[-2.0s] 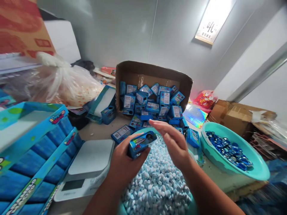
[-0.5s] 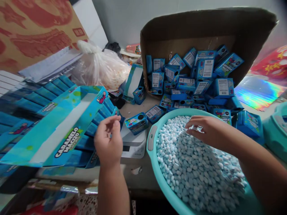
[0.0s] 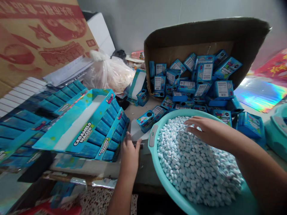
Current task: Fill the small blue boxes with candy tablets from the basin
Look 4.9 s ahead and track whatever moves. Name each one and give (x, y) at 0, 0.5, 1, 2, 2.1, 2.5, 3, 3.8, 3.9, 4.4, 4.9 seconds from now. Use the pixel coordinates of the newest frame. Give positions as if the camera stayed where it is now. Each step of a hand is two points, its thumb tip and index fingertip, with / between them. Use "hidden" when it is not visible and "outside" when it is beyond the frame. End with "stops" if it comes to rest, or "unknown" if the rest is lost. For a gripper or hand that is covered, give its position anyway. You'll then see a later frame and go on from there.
small blue candy box with round hole: (147, 120) (147, 120) (147, 120) (155, 101) (155, 102) (154, 104) (150, 103) (144, 127) stops
left hand: (138, 138)/(130, 133) (137, 130)/(139, 127) (147, 148)/(133, 137) (129, 148)/(131, 141) (129, 147)/(132, 141) (128, 146)/(131, 141) stops
right hand: (187, 127)/(183, 126) (188, 127)/(184, 127) (169, 117)/(165, 109) (155, 108)/(155, 93) (154, 109)/(153, 94) (153, 110)/(151, 97) (148, 110)/(145, 100) (148, 126)/(142, 122) (147, 127)/(142, 120) (186, 143)/(173, 136) (187, 148)/(182, 152)

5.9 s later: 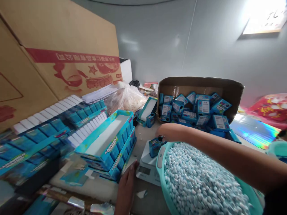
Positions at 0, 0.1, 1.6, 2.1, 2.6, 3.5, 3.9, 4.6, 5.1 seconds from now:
right hand: (164, 141)/(158, 139) (163, 139)/(160, 141) (158, 142)/(155, 142) (160, 144)/(154, 140) (180, 134)/(170, 134) (192, 164)/(186, 160) (194, 162)/(189, 161) (194, 159)/(192, 161) (190, 152)/(189, 154)

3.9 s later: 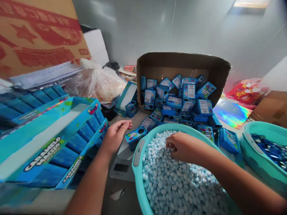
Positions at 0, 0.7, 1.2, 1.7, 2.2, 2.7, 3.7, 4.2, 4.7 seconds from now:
left hand: (130, 122)/(131, 123) (182, 189)/(180, 191) (174, 180)/(177, 183) (141, 130)/(144, 128) (129, 122)/(129, 114) (141, 129)/(138, 127) (163, 154)/(165, 148) (163, 161)/(168, 160) (163, 156)/(165, 160)
right hand: (176, 152)/(171, 152) (176, 149)/(175, 151) (173, 142)/(172, 144) (168, 136)/(166, 136) (142, 129)/(141, 128) (152, 124)/(148, 126) (169, 153)/(162, 149) (174, 139)/(168, 140) (176, 140)/(170, 142)

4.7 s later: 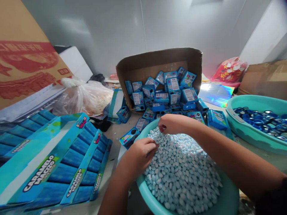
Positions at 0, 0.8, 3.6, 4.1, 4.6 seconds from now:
left hand: (156, 148)/(159, 152) (135, 129)/(137, 129) unknown

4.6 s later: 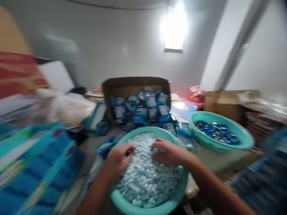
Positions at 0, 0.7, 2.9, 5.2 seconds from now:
left hand: (135, 152)/(136, 150) (108, 139)/(113, 139) (121, 149)/(125, 150) (125, 155)/(128, 156)
right hand: (151, 158)/(148, 151) (120, 170)/(117, 161) (138, 153)/(133, 152) unknown

